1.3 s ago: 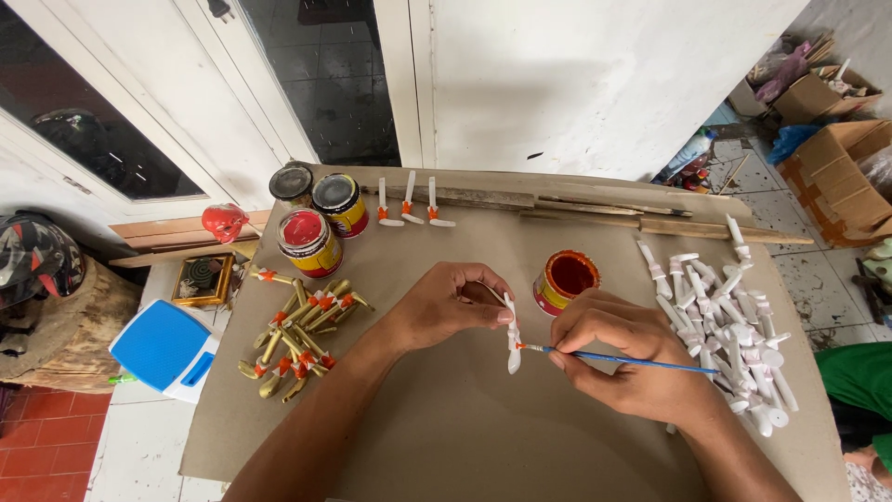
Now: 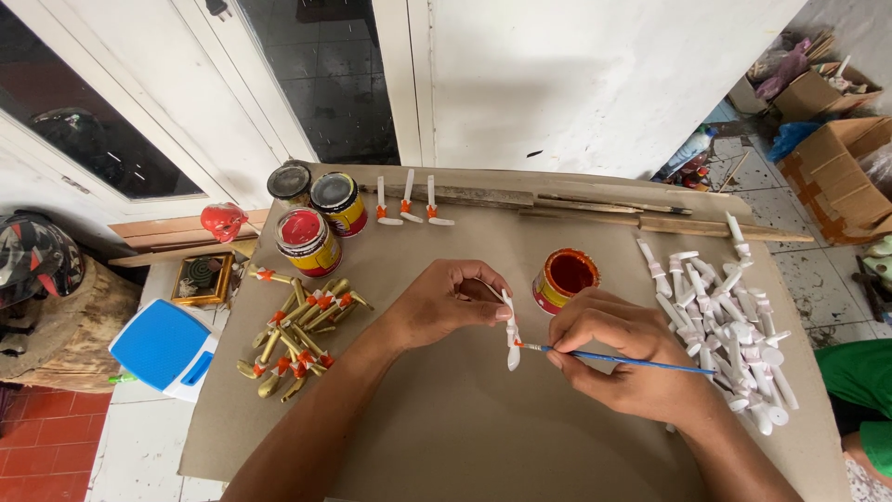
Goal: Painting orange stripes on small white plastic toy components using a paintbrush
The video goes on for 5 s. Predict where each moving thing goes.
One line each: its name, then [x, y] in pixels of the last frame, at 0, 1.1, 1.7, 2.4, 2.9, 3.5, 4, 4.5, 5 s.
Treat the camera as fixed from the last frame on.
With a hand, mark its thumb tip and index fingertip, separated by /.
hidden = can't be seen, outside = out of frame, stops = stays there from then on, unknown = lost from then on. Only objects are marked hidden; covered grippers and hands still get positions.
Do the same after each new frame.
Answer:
small white plastic toy limb: [513, 332] [511, 331] [511, 331] [513, 331] [513, 328] [528, 286] [518, 259] [522, 264] [531, 281]
blue-handled paintbrush: [617, 358] [620, 356] [618, 355] [620, 356] [622, 355] [690, 343] [702, 343] [666, 350] [662, 350]
left hand: [510, 314]/[509, 302] [510, 313]/[504, 300] [511, 313]/[505, 302] [510, 314]/[507, 301] [510, 310]/[508, 299] [501, 285]/[510, 276] [497, 273]/[479, 275] [506, 280]/[525, 280] [522, 302]/[532, 301]
right hand: [547, 352]/[566, 355] [553, 347]/[569, 353] [553, 347]/[569, 353] [553, 348]/[573, 354] [554, 346]/[571, 352] [615, 318]/[634, 316] [640, 320]/[655, 317] [597, 328]/[609, 317] [585, 327]/[601, 318]

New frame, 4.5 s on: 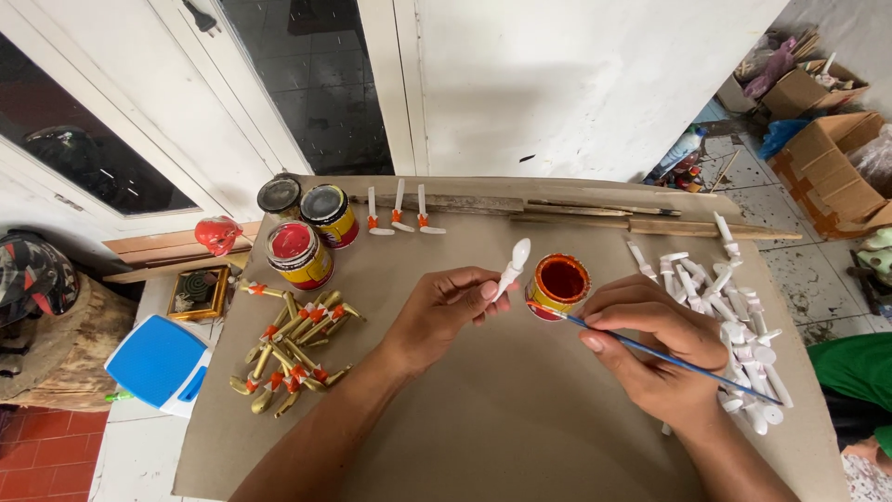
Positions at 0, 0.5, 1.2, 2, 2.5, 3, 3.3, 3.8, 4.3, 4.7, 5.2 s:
small white plastic toy limb: [511, 271] [521, 287] [523, 295] stops
left hand: [496, 287]/[515, 286] [512, 309]/[522, 307] [517, 315]/[524, 316] [520, 318]/[527, 319] stops

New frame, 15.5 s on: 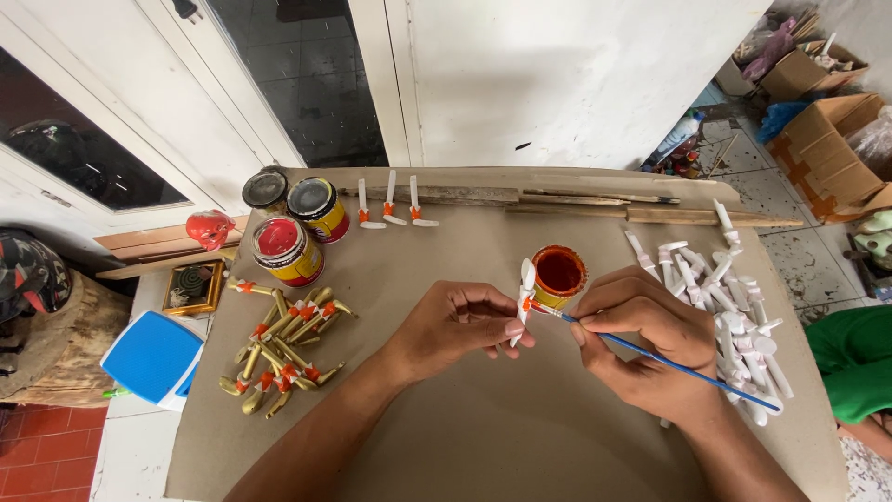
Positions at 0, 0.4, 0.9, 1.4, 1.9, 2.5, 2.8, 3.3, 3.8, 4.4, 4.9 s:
left hand: [521, 325]/[525, 327] [521, 325]/[524, 327] [520, 325]/[523, 326] [520, 325]/[523, 326] [520, 324]/[523, 325] [520, 325]/[523, 324] [519, 324]/[522, 323] [519, 324]/[522, 325] [519, 323]/[520, 325] [519, 323]/[521, 322] [515, 312]/[527, 302]

